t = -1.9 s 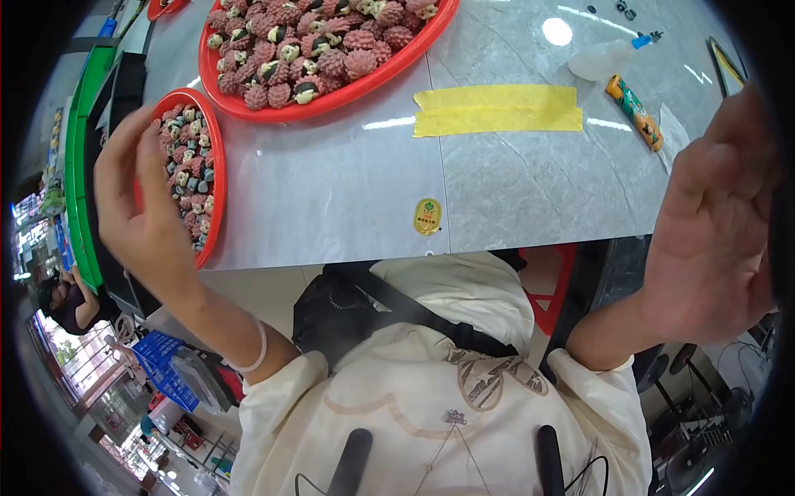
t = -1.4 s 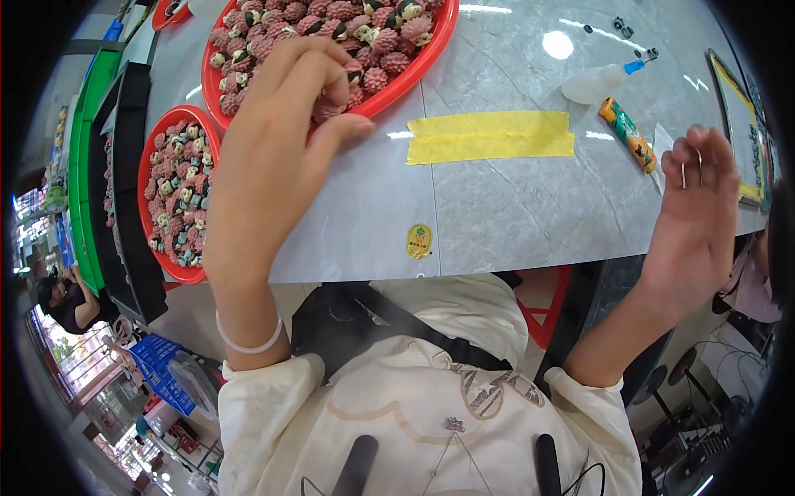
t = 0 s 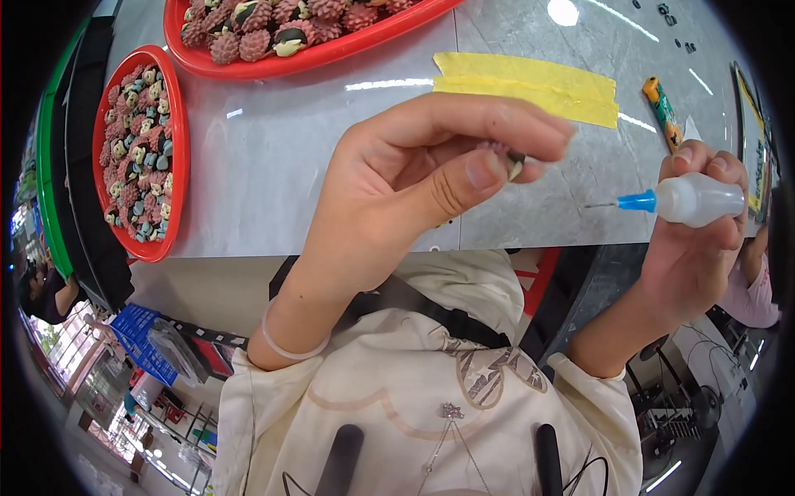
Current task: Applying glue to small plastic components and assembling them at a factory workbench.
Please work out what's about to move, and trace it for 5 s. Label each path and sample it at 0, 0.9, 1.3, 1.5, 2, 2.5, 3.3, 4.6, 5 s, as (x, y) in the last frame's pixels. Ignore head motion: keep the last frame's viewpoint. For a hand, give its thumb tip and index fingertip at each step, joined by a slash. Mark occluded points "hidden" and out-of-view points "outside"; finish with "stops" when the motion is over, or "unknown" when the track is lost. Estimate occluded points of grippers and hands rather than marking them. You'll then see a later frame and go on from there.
glue bottle with blue needle tip: (689, 200) (673, 195) (674, 224) (720, 185) (662, 76) (660, 70) stops
pink-haired figurine head: (506, 161) (510, 150) (509, 157) (512, 151) (506, 174) (513, 184) (523, 194) (493, 165) hidden
small blue-grey figurine body: hidden hidden hidden hidden hidden hidden (685, 203) (518, 171) hidden
left hand: (502, 164)/(526, 136) (502, 151)/(515, 105) (506, 158)/(513, 112) (508, 152)/(516, 111) (493, 176)/(504, 141) (498, 185)/(510, 149) (517, 209)/(511, 145) (523, 204)/(521, 134) (150, 143)/(135, 118)
right hand: (730, 250)/(704, 154) (708, 240)/(707, 153) (683, 288)/(716, 206) (737, 233)/(737, 169) (647, 93)/(663, 66) (696, 54)/(695, 42) (708, 229)/(693, 162) (515, 201)/(534, 167) (617, 216)/(613, 138)

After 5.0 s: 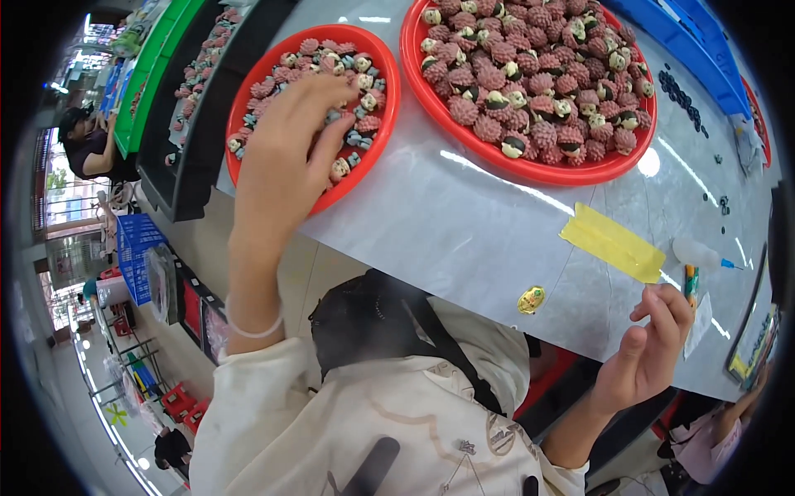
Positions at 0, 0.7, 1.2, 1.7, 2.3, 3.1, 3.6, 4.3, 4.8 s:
glue bottle with blue needle tip: (698, 254) (698, 254) (698, 254) (698, 254) (698, 254) (681, 335) (670, 330) (708, 281) (690, 245)
left hand: (352, 123)/(354, 92) (284, 104)/(277, 86) (333, 114)/(329, 90) (438, 17)/outside (578, 88)/(589, 80) (584, 279)/(596, 254) (590, 285)/(598, 257) (594, 283)/(592, 261) (587, 285)/(587, 267)
right hand: (637, 337)/(650, 294) (639, 306)/(642, 294) (627, 300)/(629, 291) (632, 309)/(636, 299) (706, 302)/(721, 284) (681, 362)/(697, 306) (691, 353)/(699, 295) (705, 292)/(722, 278) (737, 245)/(743, 232)

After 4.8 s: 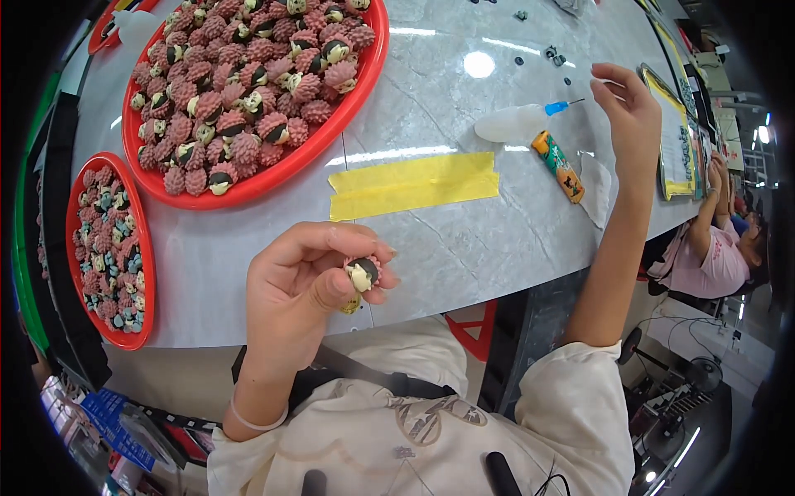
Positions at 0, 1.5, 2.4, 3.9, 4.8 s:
glue bottle with blue needle tip: (515, 123) (515, 123) (515, 123) (515, 123) (526, 231)
pink-haired figurine head: (363, 273) (372, 283) (318, 273) hidden hidden
small blue-grey figurine body: hidden (407, 281) (338, 277) hidden hidden
left hand: (345, 281)/(363, 245) (364, 296)/(361, 238) (324, 293)/(307, 236) (207, 106)/(207, 87) (346, 285)/(374, 231)
right hand: (593, 85)/(593, 68) (422, 297)/(436, 263) (410, 319)/(422, 281) (567, 191)/(566, 173) (565, 261)/(539, 182)

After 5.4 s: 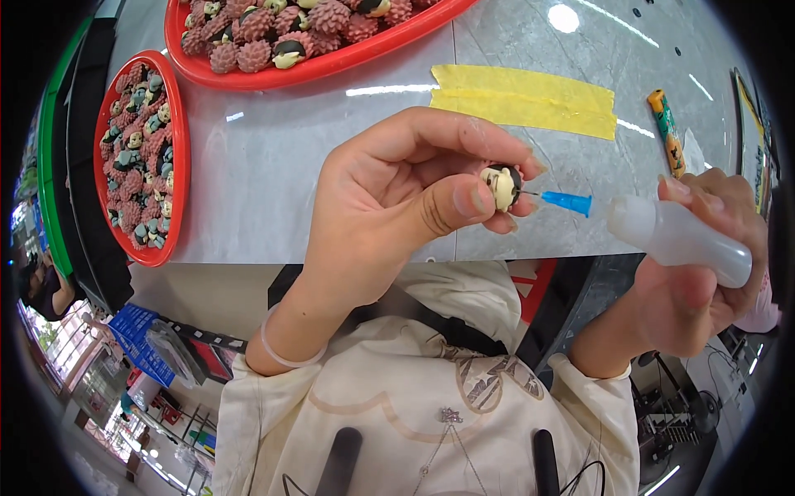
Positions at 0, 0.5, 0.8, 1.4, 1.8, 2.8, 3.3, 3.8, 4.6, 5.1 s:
glue bottle with blue needle tip: (671, 236) (683, 86) (618, 41) stops
pink-haired figurine head: (501, 186) (510, 186) (494, 193) (502, 196) (511, 193) (516, 207) (411, 146) hidden hidden hidden
small blue-grey figurine body: hidden hidden hidden (700, 63) (685, 153) (545, 215) (443, 153) hidden hidden hidden
left hand: (497, 194)/(502, 139) (498, 188)/(497, 147) (492, 198)/(486, 160) (481, 201)/(498, 158) (505, 198)/(509, 151) (517, 235)/(499, 174) (420, 185)/(402, 96) (122, 135)/(111, 119) (115, 143)/(107, 124) unknown
right hand: (679, 305)/(702, 198) (668, 102)/(690, 79) (644, 65)/(646, 33) (704, 75)/(695, 49) (702, 177)/(691, 135) (543, 230)/(574, 211) (550, 262)/(574, 201) (591, 174)/(601, 149) (620, 183)/(621, 166) (702, 124)/(702, 103)

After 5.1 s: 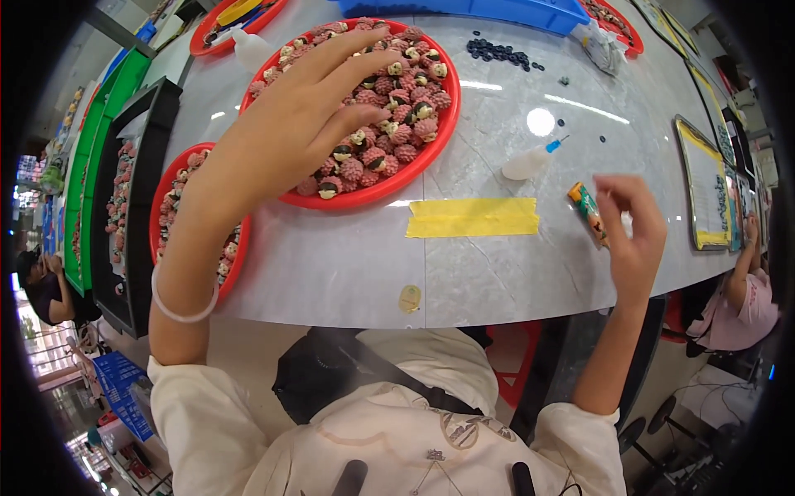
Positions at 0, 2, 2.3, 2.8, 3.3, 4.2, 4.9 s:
pink-haired figurine head: hidden (417, 283) (421, 284) (421, 286) (420, 288) (420, 291) (434, 290)
small blue-grey figurine body: (564, 81) (564, 81) (564, 81) (564, 81) (564, 81) (590, 159) (576, 162)
tiny black plastic disc: (601, 139) (601, 139) (602, 165) (597, 158) (587, 161) hidden hidden
left hand: (368, 102)/(393, 59) (422, 294)/(424, 275) (427, 297)/(428, 277) (426, 296)/(428, 278) (428, 297)/(429, 282) (430, 299)/(433, 283) (435, 300)/(440, 271)
right hand: (609, 196)/(606, 180) (621, 166)/(621, 158) (619, 164)/(618, 156) (619, 156)/(617, 149) (609, 161)/(607, 150) (605, 162)/(601, 151) (541, 173)/(540, 142)

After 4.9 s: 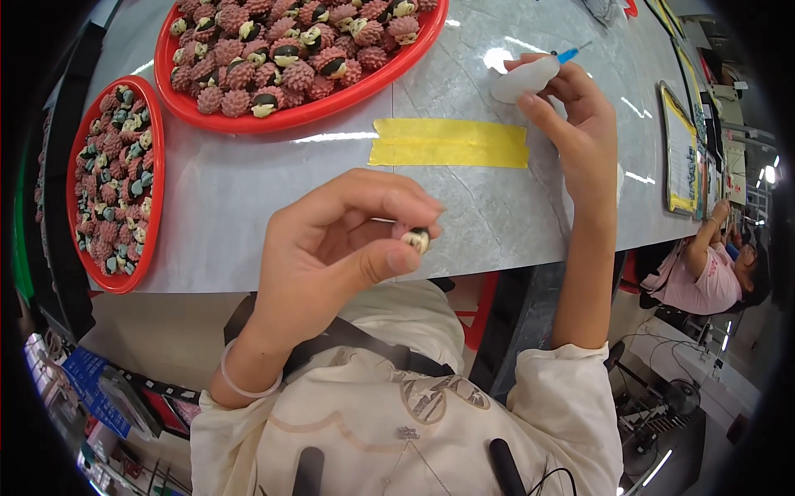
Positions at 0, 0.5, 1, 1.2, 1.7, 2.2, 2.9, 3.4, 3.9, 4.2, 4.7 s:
glue bottle with blue needle tip: (527, 78) (589, 173) (557, 175) (561, 195) (569, 211) (516, 90) stops
pink-haired figurine head: (414, 238) (411, 200) (404, 202) (402, 199) (397, 197) (396, 205) (410, 207) (414, 210) (411, 217) (411, 209) hidden
small blue-grey figurine body: (573, 96) (567, 94) (567, 94) (567, 94) (567, 94) (577, 122) (590, 165) (487, 214) (437, 219) (428, 215) hidden
left hand: (417, 252)/(421, 212) (394, 201)/(416, 168) (380, 200)/(408, 165) (382, 198)/(409, 164) (379, 197)/(404, 165) (377, 206)/(395, 178) (395, 207)/(412, 179) (401, 213)/(412, 172) (405, 228)/(400, 188) (410, 241)/(399, 186) (117, 185)/(104, 145)
right hand: (535, 100)/(534, 66) (609, 196)/(590, 143) (603, 192)/(565, 126) (620, 239)/(598, 150) (600, 259)/(604, 172) (522, 114)/(530, 86) (614, 159)/(586, 131) (512, 224)/(500, 187) (433, 242)/(462, 212) (437, 226)/(445, 217) (688, 201)/(684, 191)

